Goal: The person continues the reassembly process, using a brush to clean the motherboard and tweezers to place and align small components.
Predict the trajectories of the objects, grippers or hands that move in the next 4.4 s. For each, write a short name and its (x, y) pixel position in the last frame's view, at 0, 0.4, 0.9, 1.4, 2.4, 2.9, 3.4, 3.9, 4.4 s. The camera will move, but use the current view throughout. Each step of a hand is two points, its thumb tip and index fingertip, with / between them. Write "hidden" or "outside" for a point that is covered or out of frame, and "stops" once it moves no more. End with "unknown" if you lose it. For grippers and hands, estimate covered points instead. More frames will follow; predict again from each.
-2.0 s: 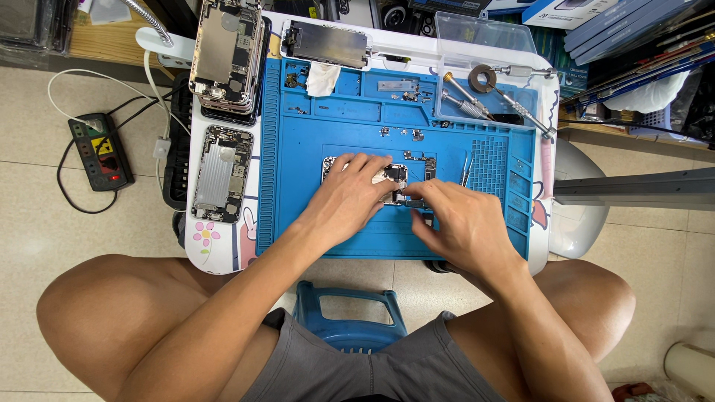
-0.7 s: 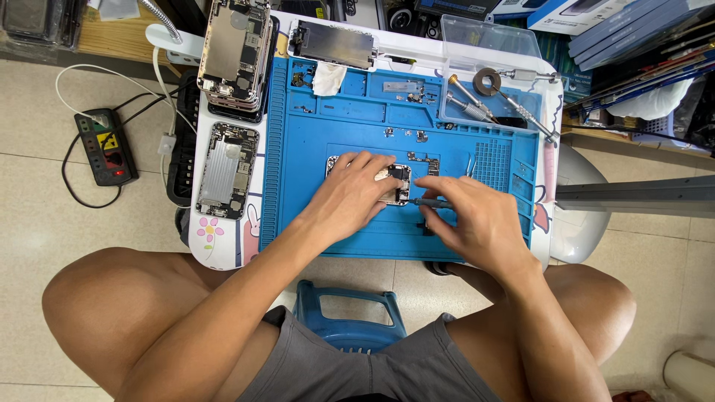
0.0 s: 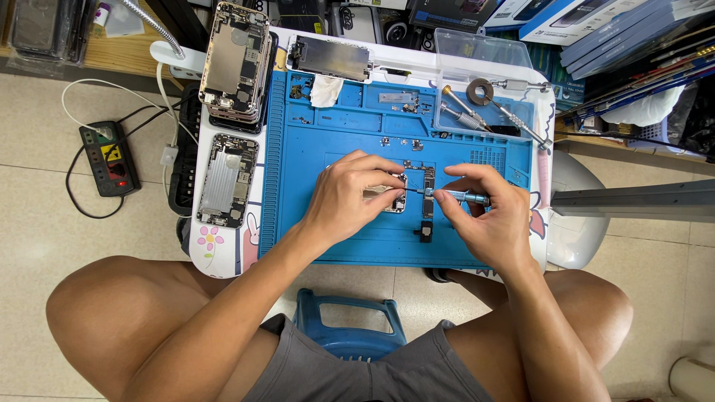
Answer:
blue precision screwdriver: (454, 195) (488, 170) (528, 98) (526, 100) (522, 113) stops
curved metal tweezers: (470, 187) (470, 187) (470, 187) (470, 187) (485, 205) (550, 211) (523, 222) (519, 224) (484, 219)
left hand: (396, 189)/(401, 188) (392, 182)/(399, 181) (393, 180)/(398, 182) (396, 186)/(403, 185) (398, 195)/(404, 196) (407, 198)/(415, 196) (414, 197)/(420, 199) (416, 199)/(421, 198) (376, 188)/(384, 149)
right hand: (441, 190)/(444, 170) (472, 164)/(480, 157) (536, 107)/(536, 97) (549, 107)/(533, 97) (491, 185)/(479, 180) (489, 201)/(488, 191) (442, 211)/(436, 213) (438, 211)/(434, 214) (422, 206)/(418, 203)

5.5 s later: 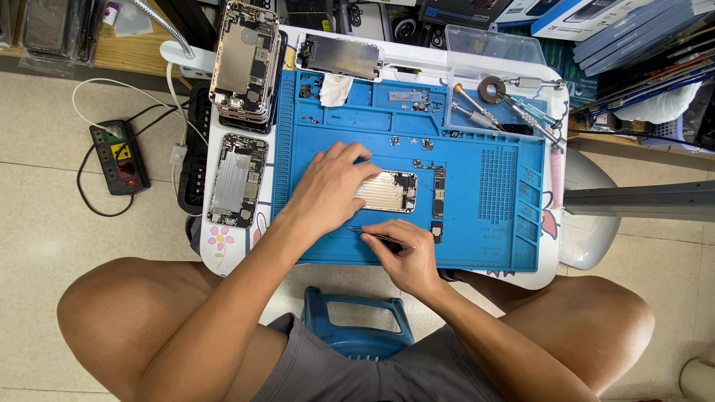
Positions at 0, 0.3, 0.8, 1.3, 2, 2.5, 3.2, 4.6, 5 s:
curved metal tweezers: (382, 237) (383, 238) (385, 238) (458, 199) (433, 207) (436, 206) (457, 203) (462, 197) (436, 203)
small dark rectangular phone component: hidden hidden hidden (407, 203) (407, 203) (407, 203) (405, 200) (362, 210) hidden
left hand: (359, 204)/(373, 177) (358, 204)/(373, 178) (359, 203)/(373, 179) (368, 214)/(375, 185) (366, 209)/(378, 183) (365, 210)/(380, 181) (397, 205)/(410, 188) (373, 217)/(384, 211) (373, 211)/(382, 208)
right hand: (363, 233)/(358, 228) (364, 233)/(359, 229) (367, 232)/(361, 226) (431, 196)/(432, 195) (417, 200)/(416, 204) (419, 197)/(415, 200) (424, 195)/(422, 194) (436, 190)/(431, 189) (421, 200)/(418, 199)

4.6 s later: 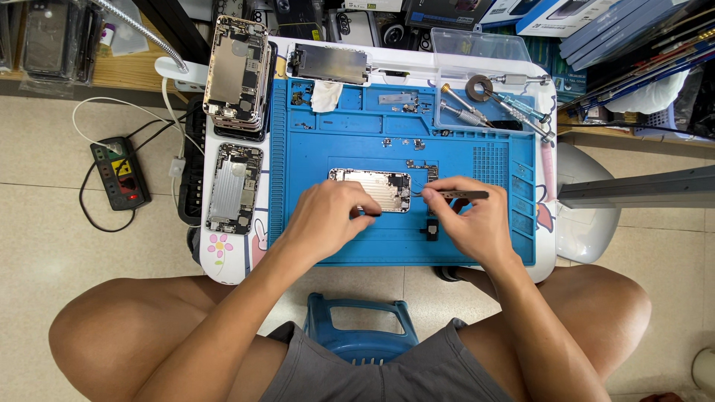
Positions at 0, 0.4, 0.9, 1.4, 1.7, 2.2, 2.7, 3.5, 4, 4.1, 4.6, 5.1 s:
curved metal tweezers: (455, 194) (430, 201) (428, 203) (426, 201) (427, 202) (426, 203) (411, 217) (383, 241) (384, 241) (384, 241) (389, 234) (388, 232)
small dark rectangular phone component: (357, 212) hidden hidden hidden hidden hidden hidden (356, 227) stops
left hand: (369, 219)/(379, 212) (368, 213)/(378, 209) (352, 221)/(355, 224) (361, 216)/(351, 226) (363, 222)/(352, 224) (357, 224)/(350, 228) (361, 224)/(353, 226) (347, 219)/(340, 221) stops
right hand: (429, 189)/(424, 188) (415, 200)/(413, 199) (414, 200)/(411, 200) (415, 198)/(411, 196) (415, 199)/(412, 198) (414, 200)/(410, 200) (396, 215)/(391, 215) (371, 237)/(365, 238) (370, 237)/(366, 238) (371, 237)/(366, 238) (373, 231)/(369, 230) (372, 230)/(367, 231)

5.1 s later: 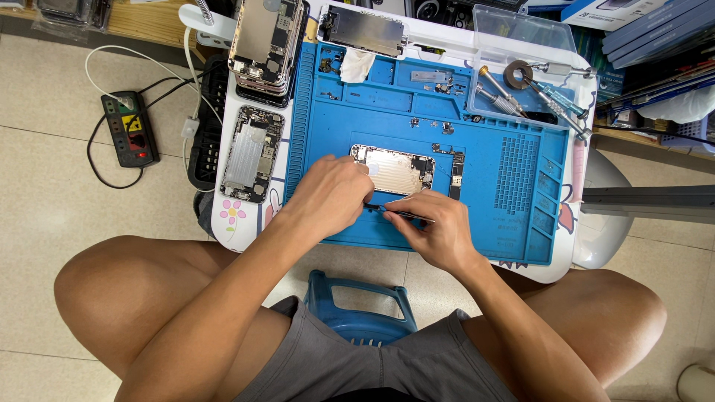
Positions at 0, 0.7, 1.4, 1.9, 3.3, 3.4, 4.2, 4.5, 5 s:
curved metal tweezers: (408, 214) (411, 216) (406, 222) (404, 222) (479, 206) (493, 190) (491, 169) (495, 191) (495, 191)
left hand: (369, 196)/(356, 201) (367, 197)/(356, 201) (367, 199)/(355, 200) (371, 198)/(358, 197) (381, 189)/(370, 194) (392, 186)/(384, 188) (406, 194)/(415, 175) (409, 193)/(419, 179) (409, 195)/(420, 180)
right hand: (391, 211)/(386, 211) (394, 213)/(390, 212) (389, 215)/(388, 219) (387, 216)/(385, 220) (443, 194)/(438, 187) (474, 183)/(474, 167) (490, 197)/(482, 180) (511, 178)/(507, 160) (576, 116)/(577, 106)

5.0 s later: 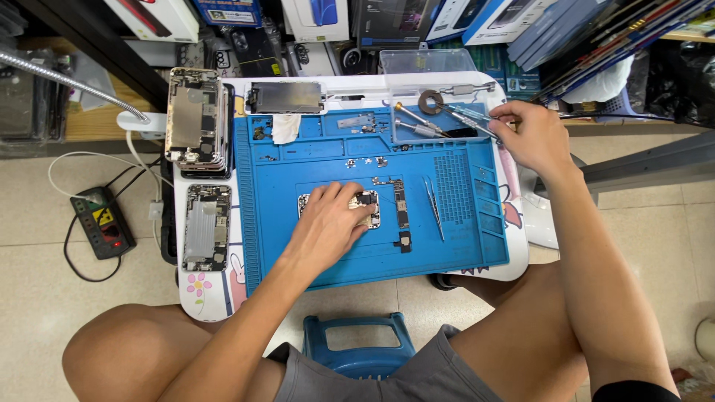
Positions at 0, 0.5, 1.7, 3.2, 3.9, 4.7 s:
blue precision screwdriver: (474, 114) (488, 96) (435, 176) (402, 194) (382, 197) (393, 194)
right hand: (493, 124)/(493, 115) (511, 84)/(506, 86) (423, 171)/(433, 172) (391, 191)/(398, 194) (383, 191)/(386, 193) (382, 194)/(377, 180)

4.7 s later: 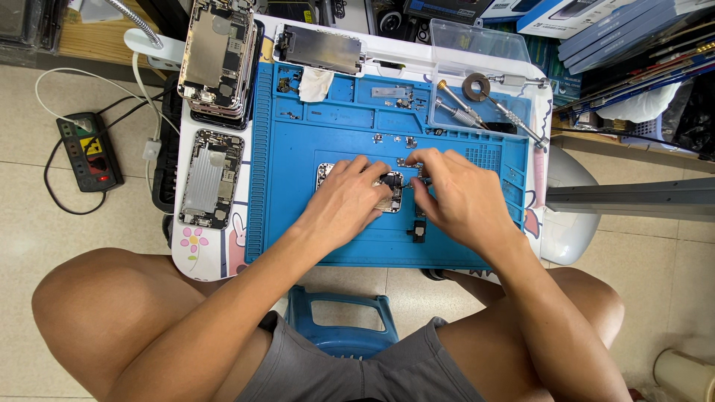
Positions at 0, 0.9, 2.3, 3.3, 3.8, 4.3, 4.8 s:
blue precision screwdriver: (422, 181) (423, 181) (426, 185) (446, 177) (457, 173) (529, 123) (529, 97)
left hand: (376, 211)/(384, 197) (375, 211)/(383, 196) (376, 213)/(385, 197) (387, 198)/(388, 188) (397, 184)/(403, 180) stops
right hand: (411, 178)/(410, 162) (416, 176)/(414, 164) (420, 192)/(415, 176) (429, 182)/(436, 169) (439, 175)/(448, 161) (521, 111)/(526, 112) (526, 103)/(529, 90)

